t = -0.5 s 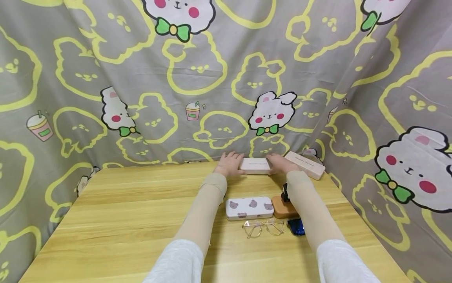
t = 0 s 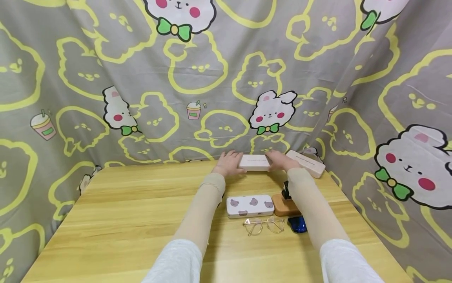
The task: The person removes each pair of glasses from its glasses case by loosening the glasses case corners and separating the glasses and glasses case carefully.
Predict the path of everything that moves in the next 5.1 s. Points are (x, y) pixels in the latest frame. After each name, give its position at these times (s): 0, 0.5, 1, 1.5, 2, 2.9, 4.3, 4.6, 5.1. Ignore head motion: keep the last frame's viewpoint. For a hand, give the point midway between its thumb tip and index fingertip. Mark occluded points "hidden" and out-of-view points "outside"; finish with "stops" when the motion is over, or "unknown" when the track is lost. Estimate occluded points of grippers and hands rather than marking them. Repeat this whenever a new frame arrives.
plain white glasses case: (254, 162) (253, 161) (250, 160) (244, 159) (236, 161) (216, 172) (200, 191) (198, 196) (199, 201)
left hand: (245, 162) (244, 161) (240, 160) (233, 160) (225, 162) (203, 174) (187, 191) (184, 197) (186, 203)
right hand: (267, 162) (266, 161) (263, 160) (258, 160) (250, 162) (232, 173) (216, 191) (214, 196) (214, 202)

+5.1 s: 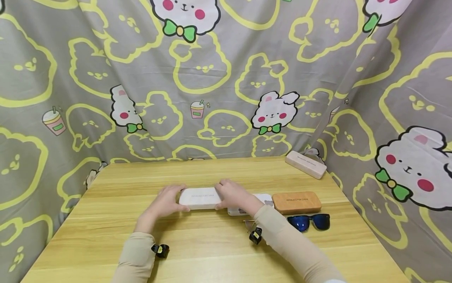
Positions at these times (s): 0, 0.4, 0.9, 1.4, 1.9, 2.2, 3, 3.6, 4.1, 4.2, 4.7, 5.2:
right hand: (215, 200) (216, 204) (216, 206) (216, 206) (215, 204) (210, 199) (200, 203) stops

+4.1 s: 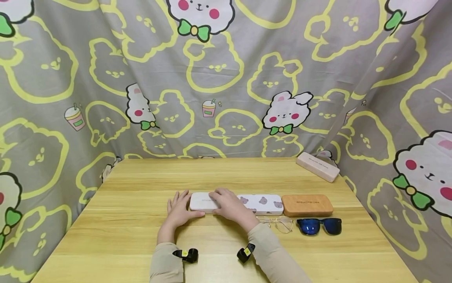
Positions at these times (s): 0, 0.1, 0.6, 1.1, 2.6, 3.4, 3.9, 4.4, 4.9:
right hand: (210, 205) (210, 205) (210, 204) (210, 203) (210, 198) (211, 196) (211, 196) (214, 192) (213, 189)

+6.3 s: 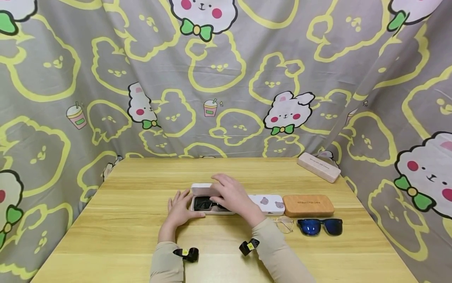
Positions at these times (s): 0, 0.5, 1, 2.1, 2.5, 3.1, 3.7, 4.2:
right hand: (210, 195) (213, 201) (215, 203) (216, 203) (215, 201) (215, 200) (217, 201) (219, 210)

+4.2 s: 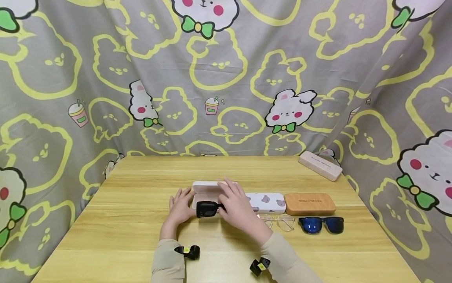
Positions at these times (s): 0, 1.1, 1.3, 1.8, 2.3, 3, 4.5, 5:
black rectangular sunglasses: (218, 209) (220, 222) stops
right hand: (221, 208) (223, 220) (224, 220) (224, 221) (225, 221) (225, 221) (223, 203) (221, 192)

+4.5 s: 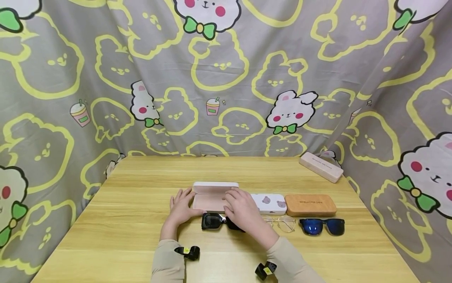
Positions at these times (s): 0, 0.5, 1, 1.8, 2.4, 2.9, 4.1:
right hand: (224, 204) (222, 193) (220, 182) (220, 178) (221, 180) (219, 183) (217, 192)

